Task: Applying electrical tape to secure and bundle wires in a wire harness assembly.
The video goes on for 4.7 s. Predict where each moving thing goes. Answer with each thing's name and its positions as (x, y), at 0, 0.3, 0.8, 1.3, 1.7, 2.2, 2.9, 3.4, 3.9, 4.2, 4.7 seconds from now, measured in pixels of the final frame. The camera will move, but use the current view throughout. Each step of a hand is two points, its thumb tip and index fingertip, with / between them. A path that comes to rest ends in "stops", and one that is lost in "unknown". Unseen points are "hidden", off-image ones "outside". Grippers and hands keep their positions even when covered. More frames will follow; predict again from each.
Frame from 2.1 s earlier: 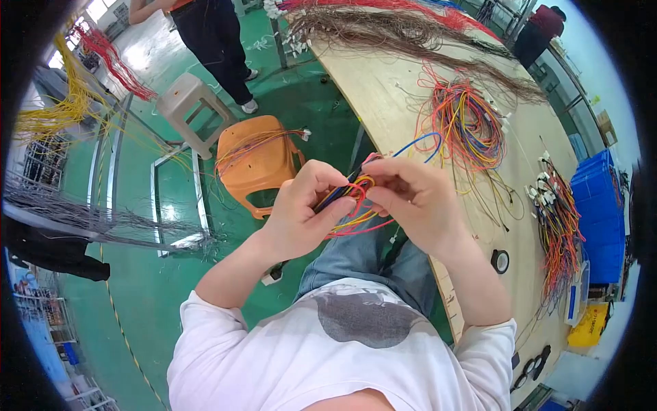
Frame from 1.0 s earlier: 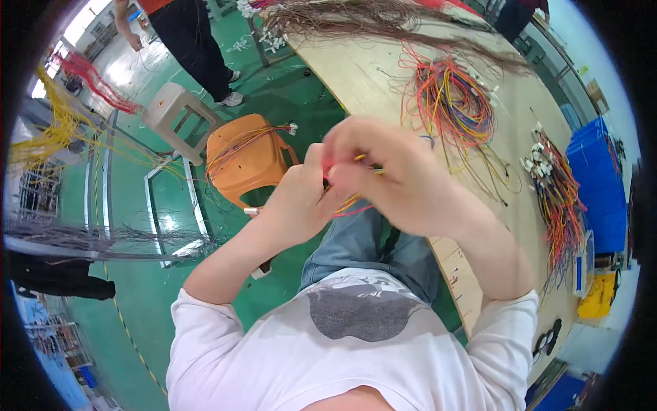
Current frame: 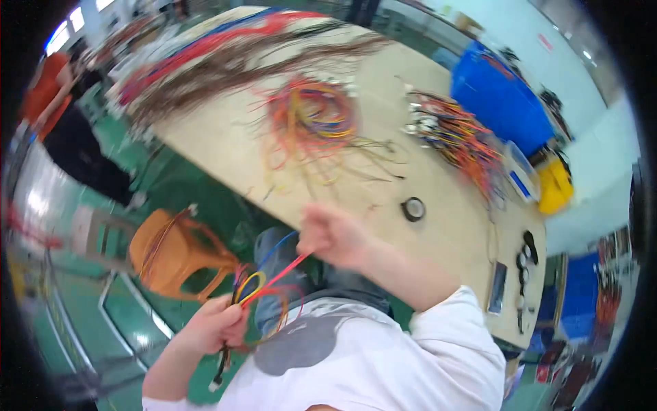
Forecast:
multicolored wire harness with white connectors: (251, 298) (213, 168) (435, 56) (427, 88) (455, 112) (477, 139) hidden hidden hidden hidden hidden
multicolored wire harness with white connectors: (162, 236) (162, 236) (162, 236) (162, 236) (162, 236) (162, 236) (162, 236) (158, 240) (161, 289) (182, 274) (133, 307)
left hand: (241, 308)/(242, 317) (208, 108)/(211, 125) (444, 82)/(442, 79) (427, 101)/(427, 95) (465, 128)/(461, 111) (473, 186)/(482, 168) (321, 234)/(315, 223) (181, 218)/(175, 211) (163, 264)/(167, 272) (177, 234)/(179, 241) (92, 259)/(105, 272)
right hand: (308, 206)/(326, 223) (396, 252)/(397, 240) (418, 290)/(430, 283) (415, 289)/(426, 286) (414, 296)/(426, 290) (418, 291)/(429, 283) (466, 215)/(422, 211) (286, 140)/(265, 142) (371, 196)/(327, 212) (365, 229)/(336, 246) (276, 267)/(272, 280)

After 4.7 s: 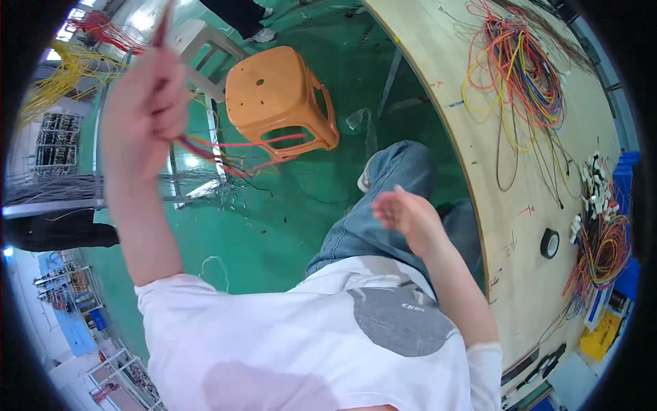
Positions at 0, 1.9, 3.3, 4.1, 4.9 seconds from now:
multicolored wire harness with white connectors: (187, 142) (452, 264) (537, 270) stops
black electrical tape roll: (550, 244) (550, 244) (524, 316) (514, 304) (512, 303)
left hand: (154, 50)/(166, 75) (408, 205)/(411, 201) (524, 281)/(525, 279) (521, 262)/(521, 259) (521, 263)/(522, 260)
right hand: (398, 188)/(382, 197) (521, 257)/(531, 250) (511, 315)/(514, 302) (513, 285)/(504, 289) (514, 286)/(505, 288)

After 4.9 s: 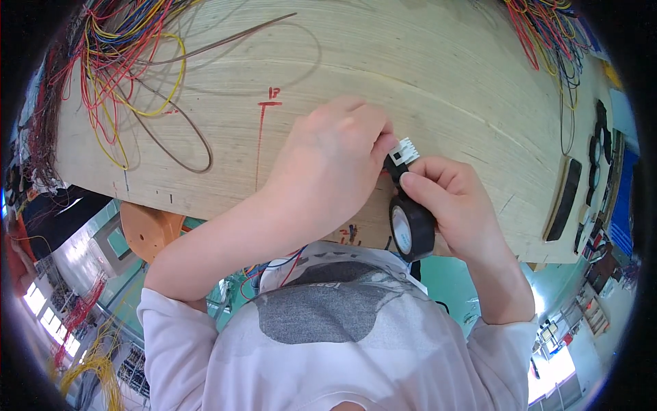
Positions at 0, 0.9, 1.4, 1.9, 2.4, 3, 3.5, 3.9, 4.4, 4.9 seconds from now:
multicolored wire harness with white connectors: (396, 157) (350, 232) (332, 265) (337, 252) (319, 282) (254, 326) (329, 295) (315, 303) (291, 267) (305, 235)
black electrical tape roll: (411, 226) (410, 230) (376, 272) (346, 250) (314, 227) (292, 284) (307, 382) (298, 385) (332, 357) (313, 314)
left hand: (381, 141)/(378, 135) (378, 190)/(373, 186) (350, 218)/(355, 201) (362, 243)/(345, 211) (337, 284)/(341, 167) (326, 362)/(323, 202) (325, 343)/(304, 350) (310, 351)/(298, 355) (335, 318)/(333, 323) (373, 307)/(363, 275)
right hand: (407, 180)/(400, 191) (415, 191)/(410, 164) (376, 236)/(369, 209) (353, 232)/(359, 215) (372, 283)/(374, 261) (368, 271)/(370, 249) (353, 284)/(349, 258) (341, 292)/(336, 269) (331, 249)/(333, 228) (351, 219)/(353, 203)

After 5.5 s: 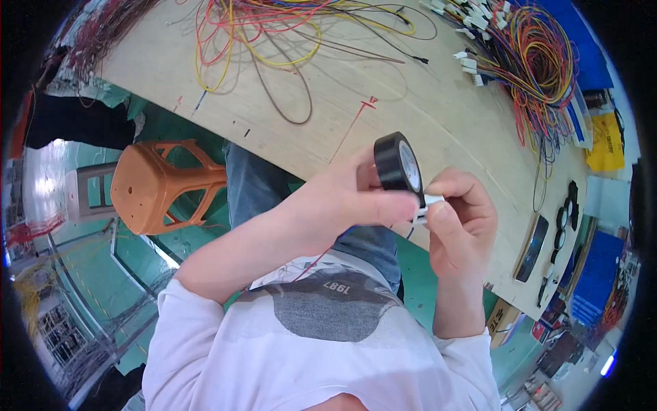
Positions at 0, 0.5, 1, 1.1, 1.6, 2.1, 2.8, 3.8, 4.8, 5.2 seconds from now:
multicolored wire harness with white connectors: (419, 211) (417, 205) (386, 201) (389, 200) (370, 233) (385, 208) (389, 221) (362, 215) (375, 203) (369, 197)
black electrical tape roll: (398, 166) (384, 256) (398, 172) (403, 170) (414, 232) (415, 183) (336, 281) (321, 149) (313, 155) (359, 151)
left hand: (418, 210)/(417, 167) (403, 290)/(408, 230) (413, 228)/(394, 177) (414, 224)/(393, 161) (404, 296)/(418, 186) (405, 206)/(395, 140) (327, 316)/(363, 239) (304, 163)/(352, 159) (335, 180)/(348, 170) (382, 189)/(346, 126)
right hand: (431, 207)/(436, 192) (441, 196)/(444, 183) (429, 196)/(434, 183) (430, 198)/(435, 185) (451, 196)/(452, 193) (436, 217)/(444, 205) (421, 210)/(424, 204) (397, 202)/(391, 190) (398, 196)/(408, 195) (395, 197)/(410, 196)

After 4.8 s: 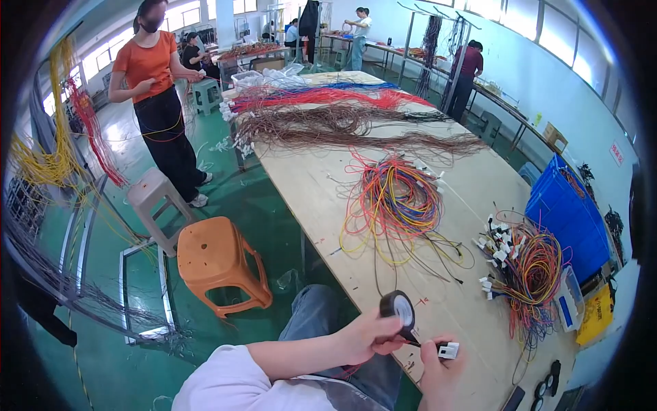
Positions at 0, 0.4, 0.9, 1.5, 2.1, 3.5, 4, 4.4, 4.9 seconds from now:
black electrical tape roll: (397, 311) (415, 319) (407, 353) (416, 330) (419, 319) (415, 333) (377, 352) (409, 362) (398, 323)
left hand: (407, 324)/(407, 326) (418, 341)/(415, 304) (392, 358)/(400, 354) (421, 355)/(431, 321) (421, 348)/(422, 303) (407, 362)/(409, 321) (395, 341)/(408, 332) (408, 352)/(406, 341) (401, 331)/(411, 327)
right hand: (427, 345)/(433, 345) (429, 341)/(436, 341) (448, 344)/(454, 344) (426, 344)/(434, 342) (440, 342)/(446, 343) (436, 349)/(440, 347) (454, 344)/(455, 344) (415, 351)/(424, 342) (415, 350)/(423, 346)

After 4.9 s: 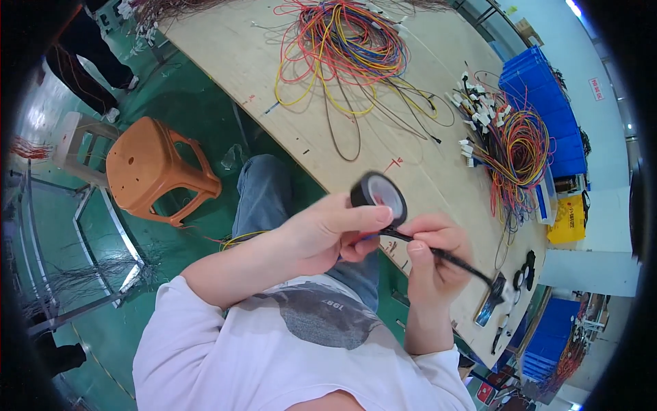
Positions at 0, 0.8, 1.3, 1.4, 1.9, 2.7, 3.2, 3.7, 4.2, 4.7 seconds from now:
multicolored wire harness with white connectors: (395, 235) (392, 236) (412, 236) (394, 232) (330, 170) (169, 239) (265, 249) (251, 212) (126, 197) (111, 190)
black electrical tape roll: (379, 201) (347, 188) (381, 208) (363, 194) (341, 184) (455, 200) (442, 192) stops
left hand: (387, 217)/(394, 205) (359, 226)/(371, 180) (390, 258)/(397, 230) (369, 224)/(378, 203) (326, 184)/(329, 171) (135, 174)/(146, 175) (293, 216)/(288, 217) (248, 231)/(255, 230) (143, 215)/(163, 224) (132, 203)/(145, 206)
right hand: (409, 243)/(422, 240) (444, 241)/(447, 240) (439, 242)/(443, 234) (436, 238)/(440, 233) (349, 201)/(367, 165) (455, 202)/(457, 192) (352, 270)/(345, 258) (252, 200)/(236, 209) (106, 177)/(110, 205) (103, 204)/(98, 194)

